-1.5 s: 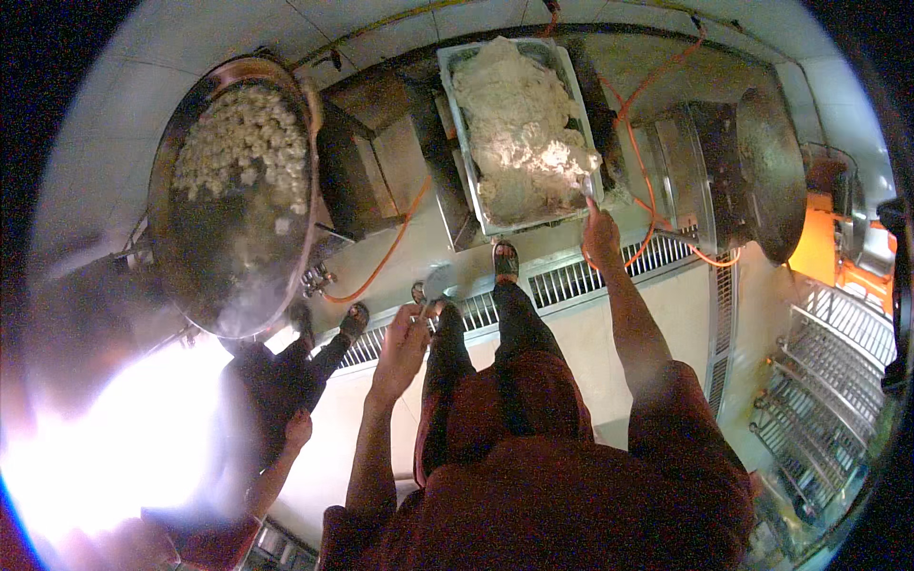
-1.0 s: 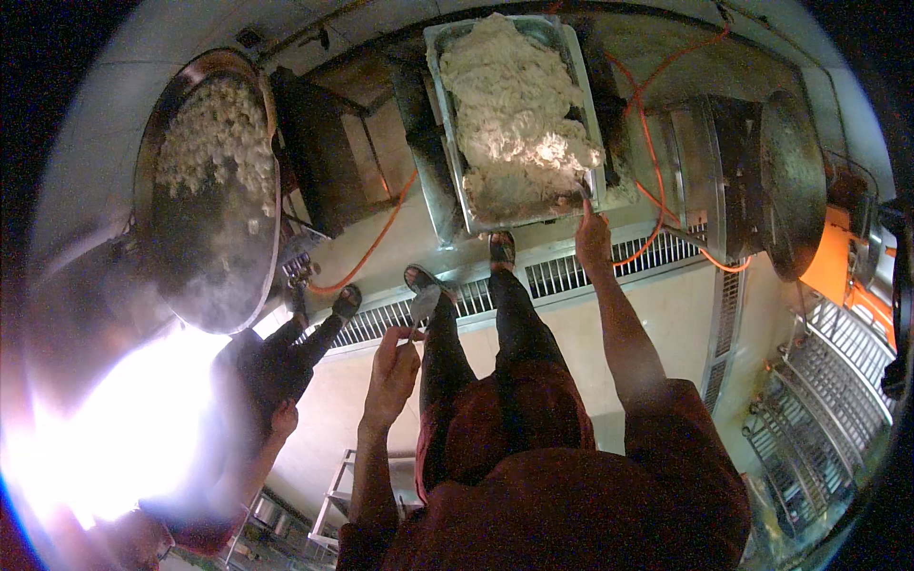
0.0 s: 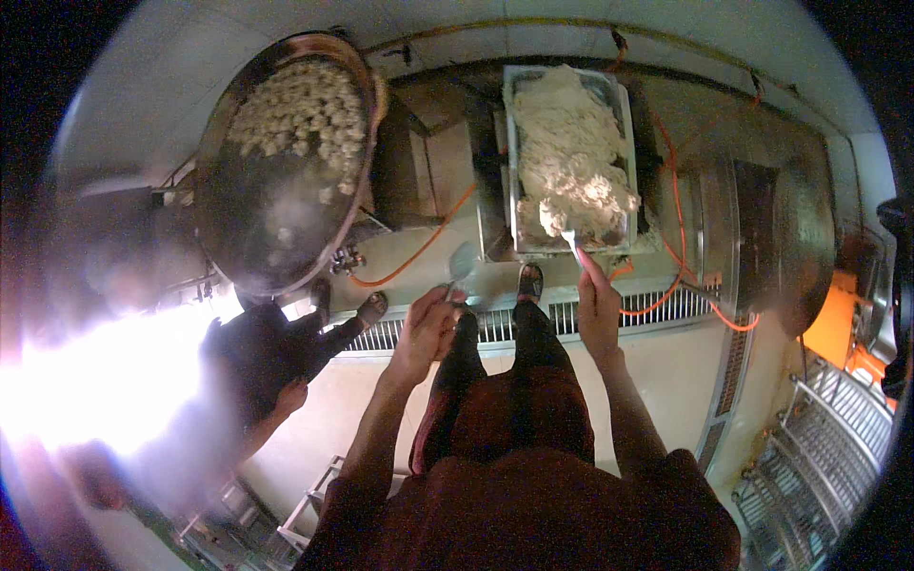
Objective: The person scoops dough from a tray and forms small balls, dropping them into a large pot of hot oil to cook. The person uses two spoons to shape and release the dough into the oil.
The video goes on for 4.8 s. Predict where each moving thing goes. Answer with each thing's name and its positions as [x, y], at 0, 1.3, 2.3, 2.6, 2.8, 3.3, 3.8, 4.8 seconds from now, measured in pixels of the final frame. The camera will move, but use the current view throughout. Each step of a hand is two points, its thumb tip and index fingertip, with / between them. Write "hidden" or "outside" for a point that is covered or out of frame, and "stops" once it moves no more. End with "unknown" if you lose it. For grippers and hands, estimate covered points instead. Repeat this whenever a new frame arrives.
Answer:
metal spoon: [458, 271] [367, 280] [278, 263] [280, 254] [268, 254] [292, 227] [264, 221] [453, 307]
metal fork: [571, 241] [481, 236] [305, 241] [289, 243] [276, 243] [279, 236] [287, 211] [618, 222]
small lump of pale dough: [554, 217] [393, 237] [287, 239] [283, 235] [274, 239] [294, 224] [293, 235] hidden
left hand: [447, 306]/[459, 300] [360, 321]/[383, 311] [282, 293]/[295, 280] [288, 289]/[299, 279] [266, 273]/[284, 268] [294, 251]/[297, 248] [274, 241]/[279, 239] [443, 335]/[454, 335]
right hand: [585, 275]/[580, 252] [515, 299]/[507, 258] [354, 272]/[317, 250] [333, 258]/[294, 245] [317, 256]/[280, 245] [320, 232]/[280, 235] [326, 216]/[300, 207] [625, 252]/[624, 226]

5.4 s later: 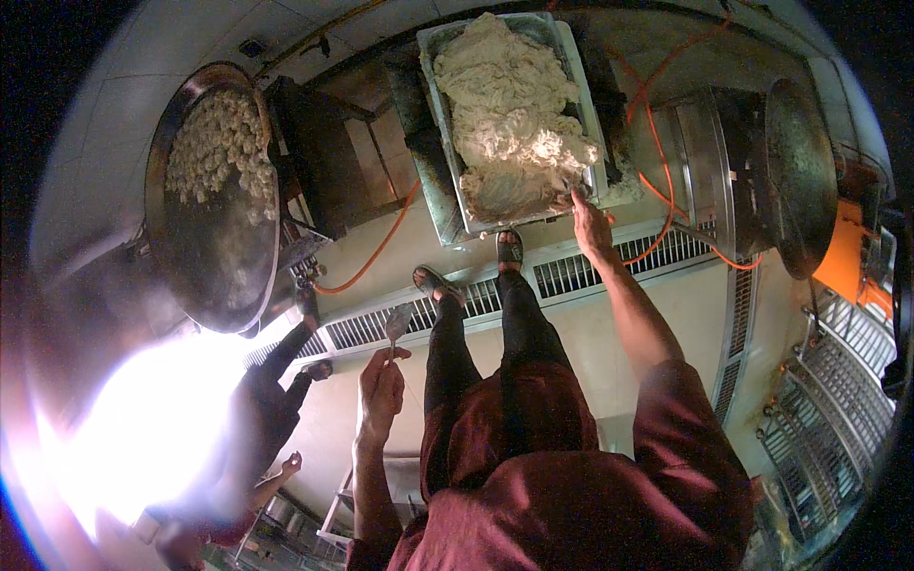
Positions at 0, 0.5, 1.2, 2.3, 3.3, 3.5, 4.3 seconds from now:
metal spoon: [397, 328] [398, 321] [392, 322] [265, 392] [337, 308] [365, 325] [370, 356]
metal fork: [571, 187] [570, 191] [572, 203] [354, 309] [492, 229] [538, 213] [565, 219]
small lump of pale dough: hidden [556, 186] [551, 199] [314, 277] [354, 252] [386, 273] [371, 314]
left hand: [393, 361]/[408, 356] [393, 359]/[407, 352] [386, 356]/[402, 349] [274, 417]/[287, 409] [348, 347]/[367, 334] [372, 366]/[390, 348] [375, 393]/[389, 372]
right hand: [575, 209]/[575, 188] [586, 198]/[576, 189] [586, 208]/[574, 196] [409, 342]/[366, 328] [533, 275]/[521, 247] [562, 239]/[551, 216] [573, 242]/[573, 237]

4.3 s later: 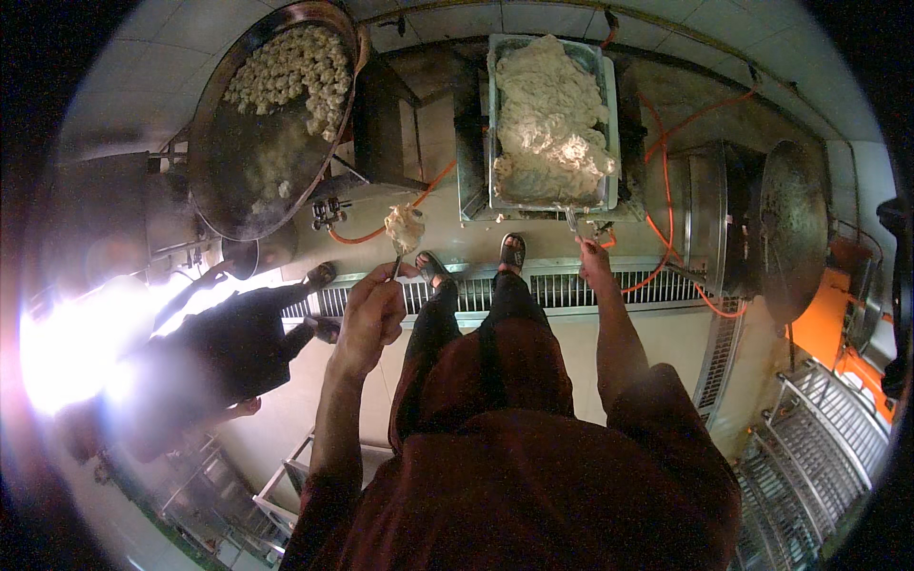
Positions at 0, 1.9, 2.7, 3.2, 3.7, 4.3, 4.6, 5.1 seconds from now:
metal spoon: [400, 250] [213, 222] [207, 219] [228, 201] [285, 161] [207, 226] [266, 222] [359, 218]
metal fork: [574, 226] [226, 202] [215, 200] [232, 197] [255, 172] [523, 129] [605, 210] [594, 167]
small lump of pale dough: [404, 227] [239, 184] [230, 185] [253, 180] [296, 171] hidden hidden hidden
left hand: [393, 285]/[410, 273] [217, 245]/[228, 234] [210, 239]/[223, 235] [226, 223]/[239, 211] [276, 180]/[279, 176] [218, 248]/[224, 237] [266, 253]/[278, 248] [349, 248]/[362, 251]
right hand: [577, 247]/[578, 244] [255, 228]/[232, 213] [240, 218]/[219, 202] [259, 193]/[230, 194] [287, 162]/[256, 164] [524, 170]/[527, 157] [602, 243]/[605, 238] [583, 193]/[596, 173]

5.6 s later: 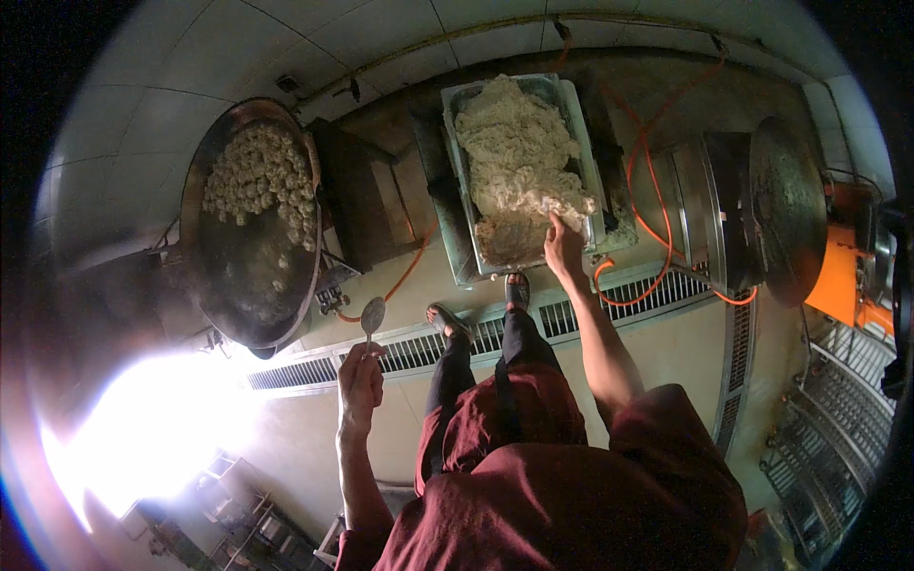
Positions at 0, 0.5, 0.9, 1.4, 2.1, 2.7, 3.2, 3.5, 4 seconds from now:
metal spoon: [371, 321] [359, 329] [345, 340] [327, 343] [278, 412] [264, 390] [276, 387] [273, 383] [255, 381]
metal fork: [551, 213] [547, 201] [558, 203] [507, 228] [348, 343] [322, 345] [318, 359] [332, 341] [287, 350]
small lump of pale dough: hidden hidden [551, 195] [492, 207] [315, 334] [277, 343] [294, 332] [291, 324] [270, 335]
left hand: [371, 353]/[383, 352] [359, 363]/[373, 361] [347, 373]/[359, 370] [331, 371]/[345, 363] [283, 432]/[293, 428] [275, 411]/[283, 406] [286, 411]/[300, 407] [284, 406]/[293, 400] [266, 405]/[279, 396]
right hand: [553, 228]/[555, 212] [553, 220]/[556, 200] [555, 221]/[559, 201] [524, 255]/[514, 232] [385, 364]/[350, 355] [367, 385]/[355, 358] [344, 385]/[348, 360] [364, 369]/[374, 344] [356, 378]/[295, 370]

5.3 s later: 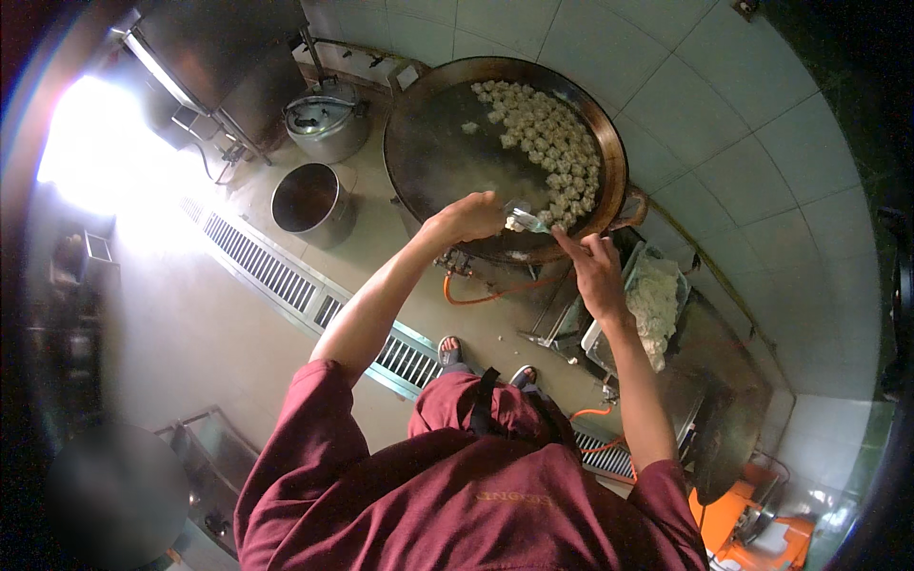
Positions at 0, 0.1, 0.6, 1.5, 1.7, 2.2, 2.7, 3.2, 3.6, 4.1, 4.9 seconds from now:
metal spoon: [511, 214] [502, 210] [451, 190] [551, 285] [562, 290] [557, 297] [592, 299] [675, 325] [632, 297] [596, 257] [574, 245]
metal fork: [533, 223] [523, 215] [634, 293] [642, 361] [636, 353] [638, 352] [657, 343] [669, 319] [639, 304] [630, 278] [596, 266]
small lump of pale dough: [514, 223] [495, 227] hidden hidden hidden hidden hidden hidden hidden hidden hidden
small lump of pale dough: hidden hidden hidden hidden hidden [632, 343] [650, 325] [660, 300] [626, 275] [602, 253] [582, 235]
left hand: [492, 229]/[491, 226] [486, 217]/[482, 216] [435, 213]/[447, 213] [540, 313]/[541, 312] [552, 319]/[553, 319] [547, 326]/[550, 325] [583, 324]/[584, 324] [656, 343]/[666, 345] [607, 311]/[624, 315] [572, 277]/[589, 284] [555, 257]/[572, 266]
right hand: [583, 253]/[558, 228] [568, 241]/[546, 217] [629, 327]/[633, 316] [632, 370]/[642, 363] [627, 365]/[637, 357] [632, 359]/[639, 352] [654, 360]/[657, 348] [662, 349]/[673, 326] [637, 341]/[649, 318] [637, 322]/[642, 294] [629, 304]/[621, 276]

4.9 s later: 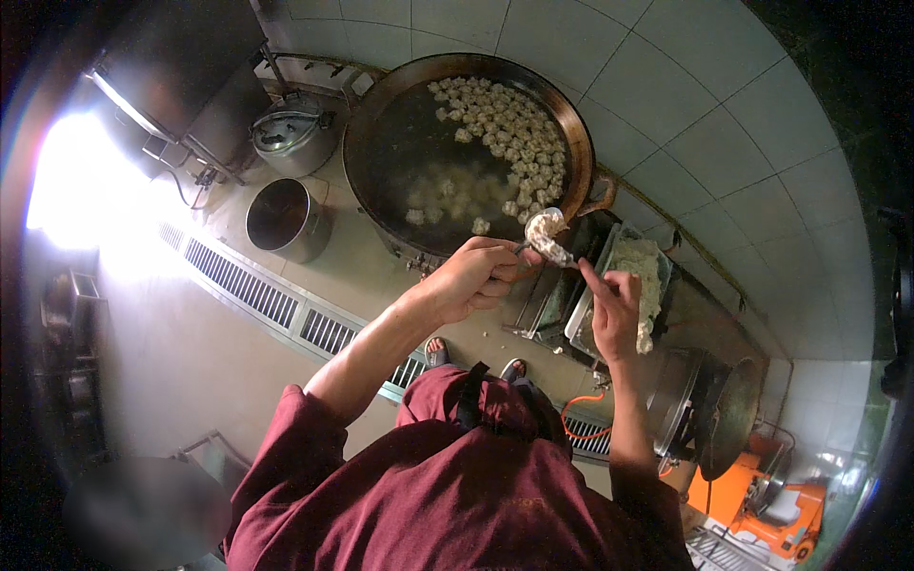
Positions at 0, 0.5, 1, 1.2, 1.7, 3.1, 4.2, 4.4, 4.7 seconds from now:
metal spoon: [533, 237] [517, 229] [512, 218] [511, 214] [490, 202] [551, 304] [582, 302] [598, 300] [647, 320]
metal fork: [561, 256] [574, 236] [561, 229] [550, 226] [510, 208] [638, 341] [631, 337] [647, 332] [652, 317]
small lump of pale dough: [544, 226] [532, 215] [524, 209] [526, 211] [486, 225] hidden hidden hidden hidden
small lump of pale dough: hidden hidden hidden hidden hidden hidden [631, 323] [645, 312] [652, 302]
left hand: [514, 251]/[533, 259] [502, 251]/[521, 255] [500, 237]/[516, 244] [496, 229]/[502, 238] [479, 208]/[475, 210] [546, 329]/[542, 337] [577, 330]/[574, 328] [588, 325]/[589, 325] [629, 337]/[639, 340]
right hand: [600, 290]/[587, 263] [599, 282]/[591, 251] [577, 281]/[577, 249] [576, 266]/[567, 236] [552, 236]/[531, 209] [628, 357]/[634, 350] [628, 347]/[630, 337] [648, 355]/[645, 340] [650, 354]/[659, 331]

